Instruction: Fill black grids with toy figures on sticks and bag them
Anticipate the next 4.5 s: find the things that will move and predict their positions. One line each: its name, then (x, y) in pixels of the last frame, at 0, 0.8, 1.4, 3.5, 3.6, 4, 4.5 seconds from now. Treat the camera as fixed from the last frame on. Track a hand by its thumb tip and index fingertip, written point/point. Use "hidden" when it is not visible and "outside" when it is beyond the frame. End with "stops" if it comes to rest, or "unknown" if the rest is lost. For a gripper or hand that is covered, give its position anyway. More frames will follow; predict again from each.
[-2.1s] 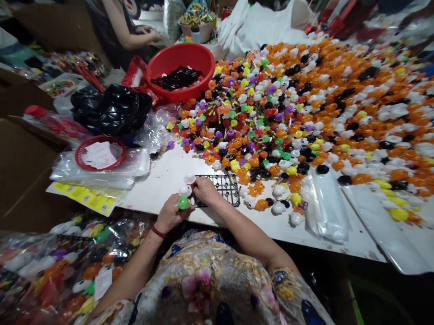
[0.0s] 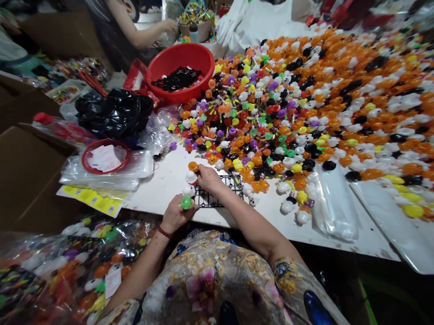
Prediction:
white toy figure on a stick: (191, 178) (188, 173) (184, 171) (189, 172) stops
white skull toy on a stick: (287, 207) hidden hidden (206, 191) (212, 188) (203, 197) (192, 197)
left hand: (197, 205)/(192, 208) (195, 203)/(188, 206) (189, 199)/(184, 198) (191, 201)/(190, 203) (191, 199)/(190, 199) stops
right hand: (196, 174)/(194, 172) (269, 198)/(261, 189) (280, 197)/(274, 190) (204, 200)/(202, 197) (204, 198)/(204, 197) (206, 201)/(201, 200) (225, 200)/(219, 191)

